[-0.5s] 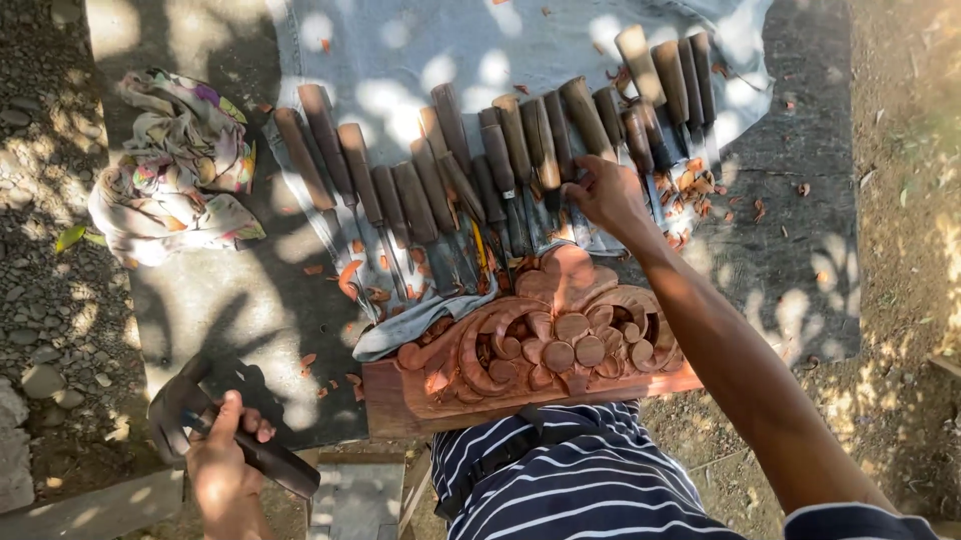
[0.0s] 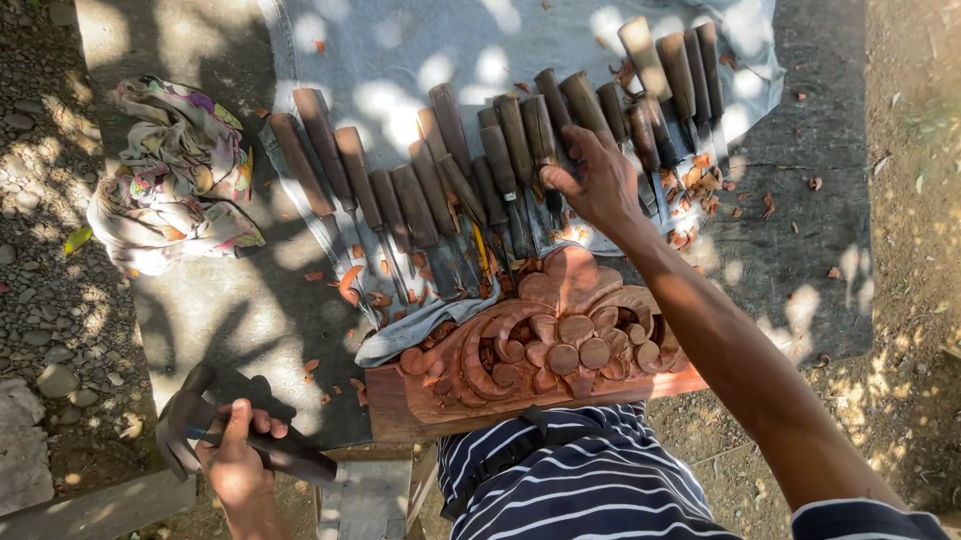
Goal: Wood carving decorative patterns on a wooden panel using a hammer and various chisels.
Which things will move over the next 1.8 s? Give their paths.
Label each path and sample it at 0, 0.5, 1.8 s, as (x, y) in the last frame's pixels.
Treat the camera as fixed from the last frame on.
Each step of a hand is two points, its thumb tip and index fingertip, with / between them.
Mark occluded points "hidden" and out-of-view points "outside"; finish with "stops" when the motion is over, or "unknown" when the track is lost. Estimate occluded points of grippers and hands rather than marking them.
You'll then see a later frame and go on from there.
left hand: (239, 404)/(239, 409) (241, 408)/(237, 413) (232, 393)/(226, 395)
right hand: (545, 169)/(571, 132) (526, 173)/(542, 143) (508, 440)/(503, 423)

